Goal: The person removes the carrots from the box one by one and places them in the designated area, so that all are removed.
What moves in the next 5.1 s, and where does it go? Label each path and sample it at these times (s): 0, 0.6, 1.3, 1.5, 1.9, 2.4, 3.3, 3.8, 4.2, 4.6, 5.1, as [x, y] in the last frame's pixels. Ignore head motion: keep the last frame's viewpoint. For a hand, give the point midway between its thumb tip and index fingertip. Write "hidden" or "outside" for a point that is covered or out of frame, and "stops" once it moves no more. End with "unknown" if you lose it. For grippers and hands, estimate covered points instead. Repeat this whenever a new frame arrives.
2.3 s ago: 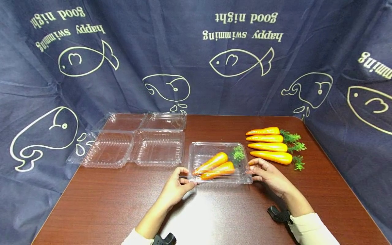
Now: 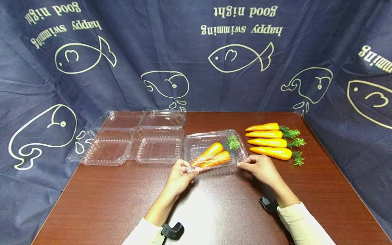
clear plastic clamshell box: [216, 152] [215, 152] [213, 151] [213, 150] [212, 152] [211, 152] [213, 152] [213, 150] [213, 148] [213, 144] [213, 140]
left hand: [197, 171] [197, 170] [195, 170] [195, 169] [194, 168] [193, 168] [191, 168] stops
right hand: [245, 166] [244, 166] [242, 156] [241, 157] [241, 159] [241, 159] [242, 154] [244, 136] [243, 126] [241, 119] [238, 114]

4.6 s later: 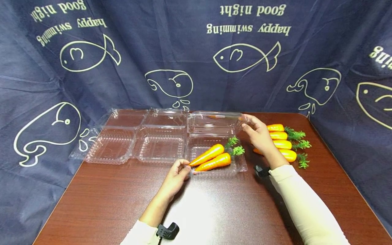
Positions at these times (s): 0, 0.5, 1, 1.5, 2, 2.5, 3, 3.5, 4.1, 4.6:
right hand: [246, 120] [242, 115] [240, 120] [238, 125] [236, 122] [221, 132] [212, 143] [207, 153] [208, 157] [208, 158]

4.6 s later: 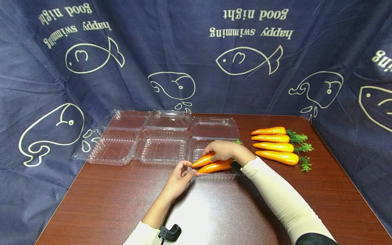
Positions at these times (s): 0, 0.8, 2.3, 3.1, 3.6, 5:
orange toy carrot with green leaves: [213, 155] [216, 151] [254, 154] [273, 161] [278, 163] [280, 164]
right hand: [210, 160] [214, 154] [253, 155] [274, 161] [280, 164] [275, 161]

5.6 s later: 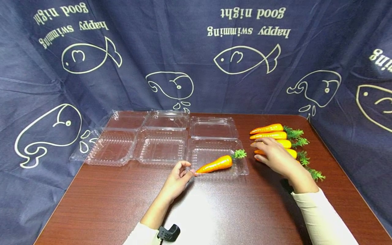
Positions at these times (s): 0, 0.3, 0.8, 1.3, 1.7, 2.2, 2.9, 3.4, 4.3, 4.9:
orange toy carrot with green leaves: [217, 163] [217, 163] [217, 163] [217, 163] [217, 163] [217, 163] [217, 164] [217, 164] [218, 158] [227, 154]
right hand: [256, 151] [247, 149] [234, 152] [227, 161] [224, 162] [223, 163] [220, 164] [220, 165] [224, 160] [234, 155]

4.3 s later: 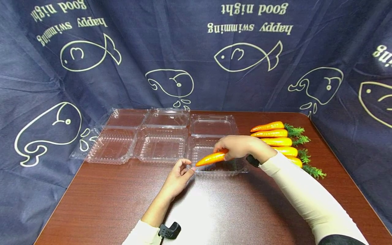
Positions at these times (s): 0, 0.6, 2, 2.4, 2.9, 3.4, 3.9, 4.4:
orange toy carrot with green leaves: [218, 157] [228, 152] [262, 159] [272, 164] [280, 171] stops
right hand: [224, 158] [235, 153] [270, 161] [279, 167] [287, 173] [291, 173] stops

